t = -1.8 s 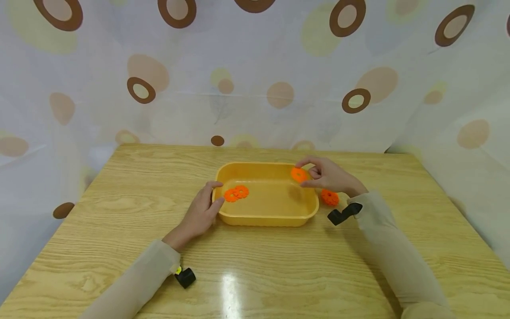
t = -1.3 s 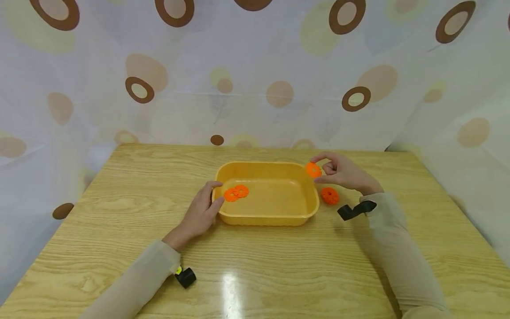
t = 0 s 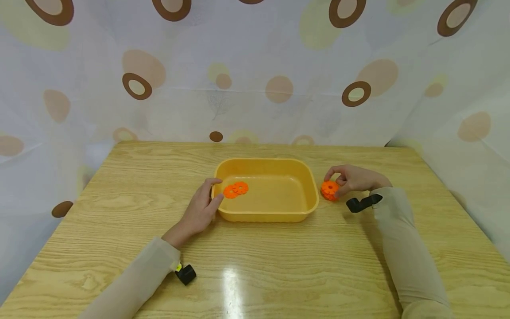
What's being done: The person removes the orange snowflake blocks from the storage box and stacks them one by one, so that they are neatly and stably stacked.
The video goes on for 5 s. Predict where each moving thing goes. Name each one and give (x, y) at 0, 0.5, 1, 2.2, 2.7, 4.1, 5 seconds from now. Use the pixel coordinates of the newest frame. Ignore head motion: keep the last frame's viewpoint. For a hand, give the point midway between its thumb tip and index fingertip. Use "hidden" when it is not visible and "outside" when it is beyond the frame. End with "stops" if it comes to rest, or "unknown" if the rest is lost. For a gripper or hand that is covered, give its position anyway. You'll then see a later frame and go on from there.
right hand: (332, 189) (334, 187) (334, 186) (324, 174) (308, 168) (274, 162) (253, 169)

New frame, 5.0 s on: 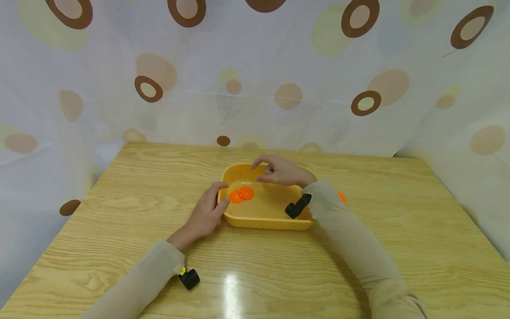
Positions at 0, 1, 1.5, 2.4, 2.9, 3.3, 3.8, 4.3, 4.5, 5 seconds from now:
orange snowflake block: (246, 193) (246, 193) (246, 192) (250, 191) (253, 190) (256, 185) (254, 183) (256, 175) (259, 169) (275, 165)
right hand: (260, 174) (253, 191) (253, 192) (261, 193) (262, 188) (261, 180) (259, 176) (264, 170) (271, 165) (289, 162)

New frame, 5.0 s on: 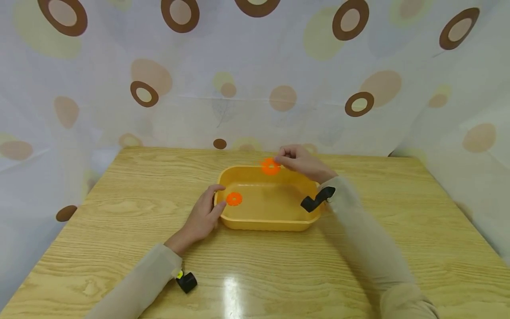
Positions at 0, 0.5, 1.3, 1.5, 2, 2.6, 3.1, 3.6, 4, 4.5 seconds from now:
orange snowflake block: (270, 167) (296, 173) (329, 189) (333, 194) stops
right hand: (284, 163) (311, 168) (338, 183) (341, 188) (341, 192) (341, 191) (338, 190) (330, 183) (320, 180) (307, 173)

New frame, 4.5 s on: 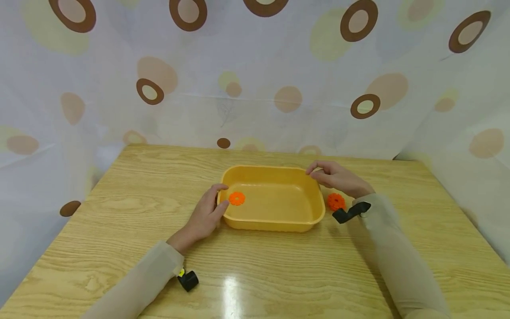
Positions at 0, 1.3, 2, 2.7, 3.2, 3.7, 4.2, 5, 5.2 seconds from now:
orange snowflake block: (237, 198) (237, 198) (237, 198) (237, 198) (237, 197) (241, 200) (245, 202) (250, 200) (248, 196)
right hand: (311, 175) (274, 177) (254, 185) (244, 194) (244, 197) (250, 199) (254, 200) (259, 195) (257, 193)

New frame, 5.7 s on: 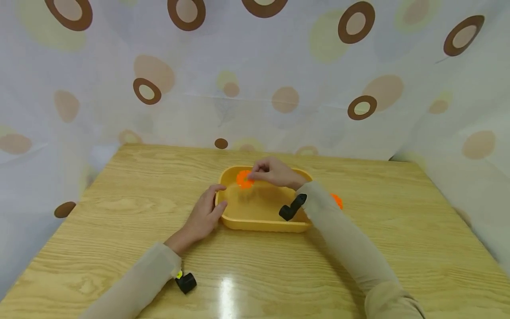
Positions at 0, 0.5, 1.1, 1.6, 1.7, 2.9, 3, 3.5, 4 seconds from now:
orange snowflake block: (245, 179) (255, 173) (277, 173) (301, 175) (305, 175) (337, 192) (336, 192) (336, 195) (335, 198)
right hand: (256, 179) (265, 173) (286, 171) (310, 173) (314, 173) (346, 189) (347, 189) (345, 194) (346, 197)

